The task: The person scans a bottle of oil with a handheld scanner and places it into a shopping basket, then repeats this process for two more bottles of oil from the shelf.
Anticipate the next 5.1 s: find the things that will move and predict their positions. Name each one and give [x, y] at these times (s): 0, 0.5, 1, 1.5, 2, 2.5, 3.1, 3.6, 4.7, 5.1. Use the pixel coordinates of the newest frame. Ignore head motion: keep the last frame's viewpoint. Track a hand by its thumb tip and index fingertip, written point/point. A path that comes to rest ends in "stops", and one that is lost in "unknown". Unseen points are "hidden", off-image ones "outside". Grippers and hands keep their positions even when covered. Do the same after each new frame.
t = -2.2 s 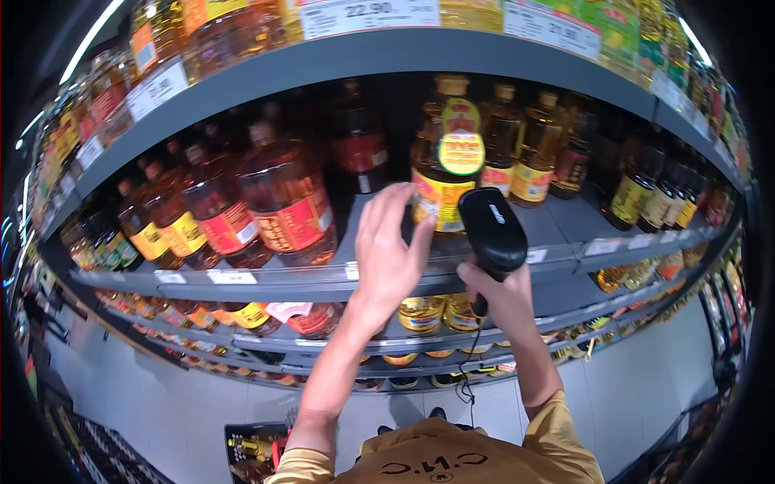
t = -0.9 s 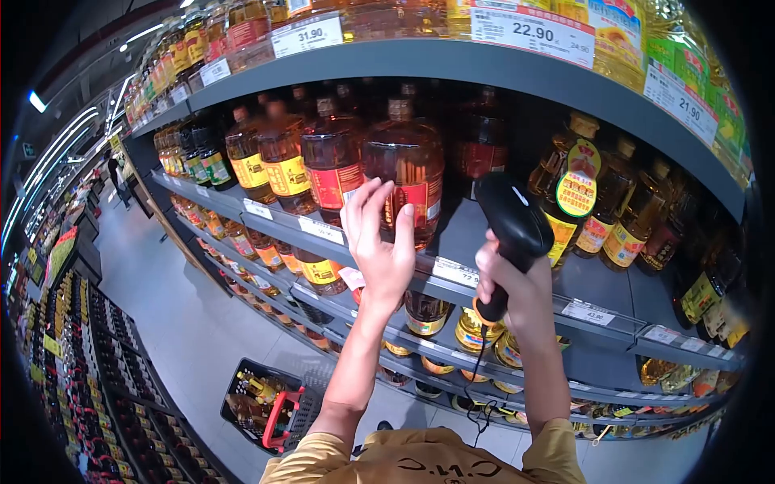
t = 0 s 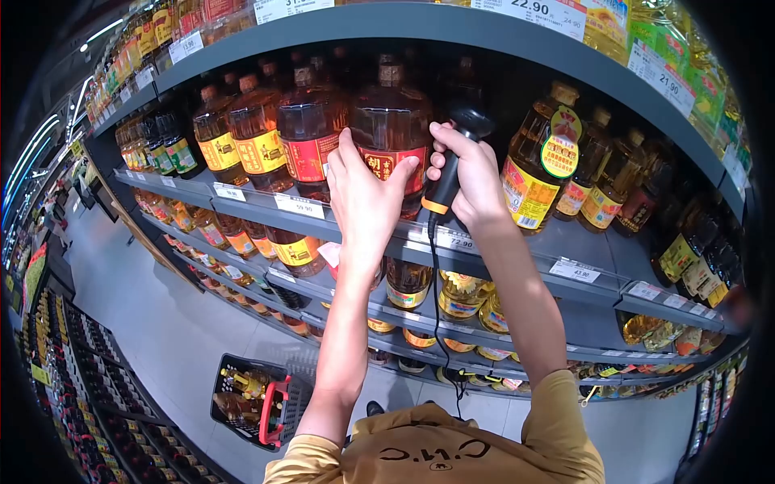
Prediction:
black handheld barcode scanner: [457, 149] [466, 149] [471, 153] [475, 160] [490, 164] [483, 162] [479, 143] [469, 150] [512, 159] [503, 158]
large oil bottle with red label and gold handle: [391, 142] [391, 145] [391, 146] [392, 145] [403, 148] [397, 148] [406, 145] [410, 146] [426, 153] [423, 148]
left hand: [407, 163]/[343, 132] [408, 157]/[345, 106] [414, 155]/[346, 106] [412, 156]/[346, 105] [428, 129]/[360, 83] [430, 132]/[359, 91] [425, 133]/[387, 90] [436, 159]/[370, 95] [456, 140]/[393, 104] [433, 137]/[417, 99]
right hand: [436, 127]/[445, 132] [444, 128]/[453, 132] [452, 132]/[461, 137] [454, 140]/[461, 142] [466, 146]/[473, 150] [459, 154]/[462, 154] [455, 124]/[462, 132] [451, 117]/[457, 128] [492, 140]/[495, 143] [480, 143]/[486, 142]

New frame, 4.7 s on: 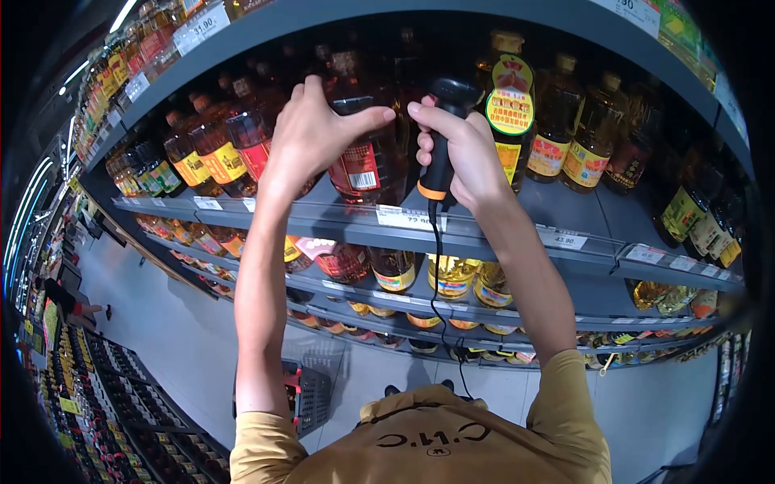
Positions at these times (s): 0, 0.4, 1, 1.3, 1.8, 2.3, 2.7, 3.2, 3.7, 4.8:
black handheld barcode scanner: [444, 123] [438, 125] [441, 124] [439, 138] [421, 127] [431, 123] [414, 124] [400, 112] [402, 101] [430, 104]
large oil bottle with red label and gold handle: [361, 136] [359, 131] [362, 126] [359, 135] [363, 126] [363, 125] [361, 126] [356, 118] [369, 115] [351, 144]
left hand: [383, 116]/[319, 94] [357, 119]/[347, 83] [376, 121]/[323, 82] [365, 120]/[329, 91] [345, 136]/[353, 82] [339, 132]/[346, 68] [323, 117]/[311, 79] [355, 121]/[366, 126] [364, 94]/[375, 104] [317, 75]/[333, 82]
right hand: [415, 108]/[423, 110] [408, 114]/[417, 111] [412, 120]/[422, 114] [410, 129]/[417, 124] [391, 127]/[403, 119] [401, 124]/[414, 117] [383, 127]/[393, 119] [358, 130]/[366, 127] [364, 122]/[368, 118] [394, 109]/[401, 102]

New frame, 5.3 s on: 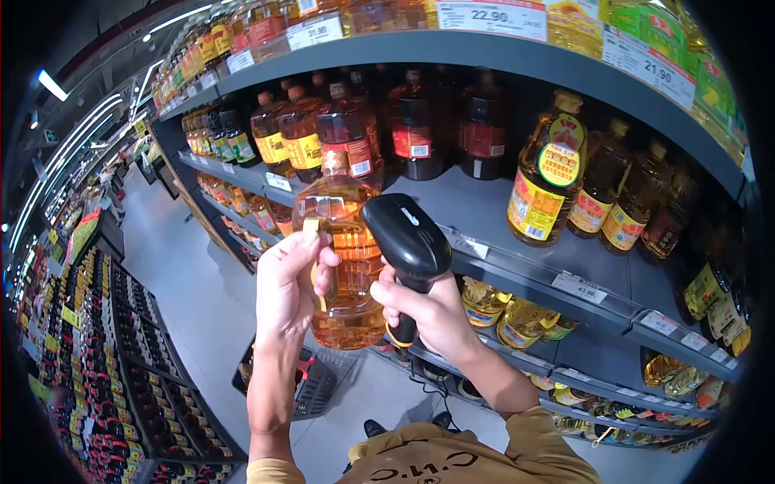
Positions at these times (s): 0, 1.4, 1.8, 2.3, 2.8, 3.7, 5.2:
black handheld barcode scanner: [407, 252] [282, 399] [286, 404] [287, 384] [284, 383] [259, 431] [236, 392]
large oil bottle with red label and gold handle: [340, 254] [230, 370] [227, 369] [216, 374] [215, 379] [226, 439] [225, 395]
left hand: [310, 234]/[324, 238] [209, 381]/[221, 383] [196, 383]/[208, 384] [184, 390]/[195, 390] [184, 393]/[195, 395] [216, 446]/[224, 446] [225, 406]/[229, 405]
right hand: [378, 292]/[381, 264] [277, 421]/[279, 414] [285, 425]/[286, 418] [293, 408]/[289, 400] [291, 407]/[283, 394] [259, 449]/[262, 442] [229, 393]/[234, 394]

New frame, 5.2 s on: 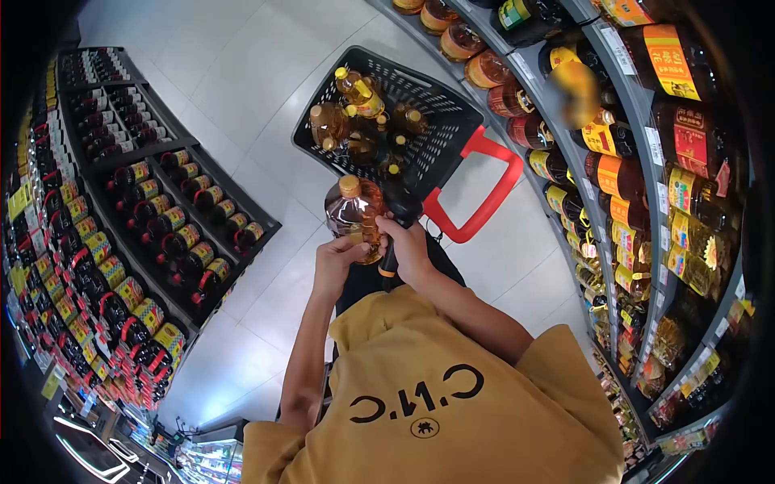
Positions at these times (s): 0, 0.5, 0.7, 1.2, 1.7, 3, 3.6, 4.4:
black handheld barcode scanner: [398, 215] [396, 169] [393, 148] [404, 130] [412, 117] [421, 113] stops
large oil bottle with red label and gold handle: [357, 215] [361, 164] [365, 144] [373, 106] [377, 93] [388, 97] stops
left hand: [367, 247]/[369, 238] [369, 192]/[376, 183] [374, 167]/[380, 160] [386, 116]/[388, 113] [391, 101]/[390, 97] [407, 99]/[406, 96] stops
right hand: [380, 219]/[388, 219] [379, 160]/[384, 166] [381, 137]/[383, 142] [393, 116]/[393, 121] [400, 109]/[399, 112] [411, 109]/[411, 110] stops

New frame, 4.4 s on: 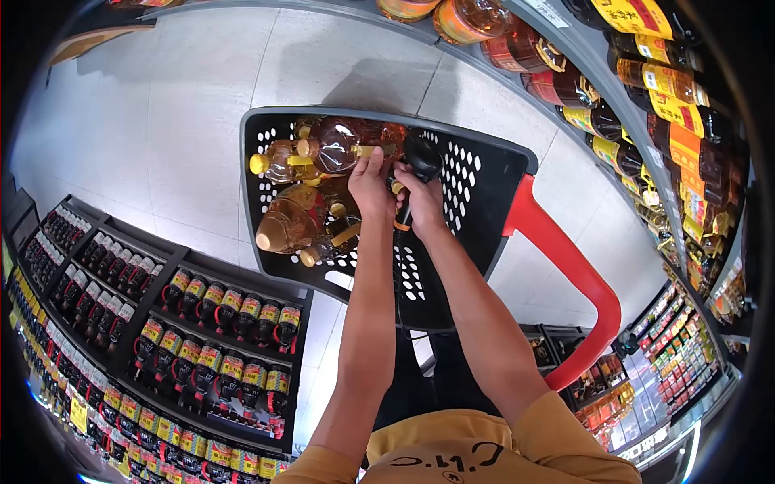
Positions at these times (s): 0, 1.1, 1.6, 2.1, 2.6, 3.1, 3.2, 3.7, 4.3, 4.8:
black handheld barcode scanner: [419, 169] [402, 340] [433, 454] outside [612, 445] [642, 414] [643, 411] [637, 404] [586, 448] [571, 455]
large oil bottle with red label and gold handle: [351, 144] [367, 172] stops
black shopping basket with red handle: [385, 212] [385, 212] [385, 212] [385, 212] [373, 213] [373, 207] [370, 207] [345, 206] [323, 198] [325, 198]
left hand: [377, 148]/[383, 149] [363, 357]/[365, 343] [398, 399]/[402, 386] [469, 430]/[472, 416] [598, 379]/[566, 371] [581, 361]/[546, 364] [577, 362]/[542, 366] [555, 375]/[517, 373] [516, 387]/[483, 382] [523, 382]/[490, 381]
right hand: [398, 171]/[396, 168] [374, 355]/[388, 347] [416, 463]/[424, 454] outside [594, 455]/[596, 446] [625, 428]/[621, 421] [625, 426]/[621, 418] [616, 420]/[620, 407] [563, 459]/[568, 444] [547, 466]/[553, 452]

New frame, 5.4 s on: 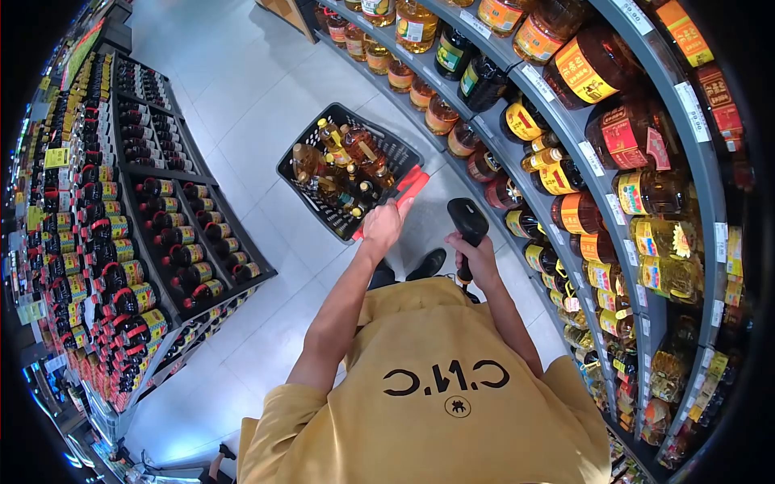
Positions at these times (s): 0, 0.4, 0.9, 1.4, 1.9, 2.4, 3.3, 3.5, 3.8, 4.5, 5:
black handheld barcode scanner: [467, 229] [479, 235] [483, 239] [469, 232] [450, 220] [428, 212] [461, 164] [467, 158] [470, 158] [463, 138] [467, 137]
black shopping basket with red handle: [350, 169] [358, 174] [370, 181] [373, 180] [368, 168] [363, 149] [358, 129] [354, 123] [347, 119] [341, 114] [342, 114]
left hand: [409, 201]/[392, 211] [419, 214]/[400, 224] [424, 238]/[405, 243] [420, 241]/[400, 244] [404, 228]/[383, 230] [391, 203]/[371, 204] [403, 159]/[380, 168] [399, 149]/[377, 158] [395, 137]/[375, 147] [388, 123]/[369, 136] [388, 125]/[371, 141]
right hand: [452, 241]/[454, 238] [464, 248]/[466, 247] [469, 253]/[471, 250] [456, 244]/[460, 242] [435, 234]/[441, 234] [413, 226]/[417, 226] [447, 178]/[451, 180] [456, 171]/[458, 174] [461, 174]/[464, 176] [453, 153]/[457, 158] [456, 151]/[459, 158]

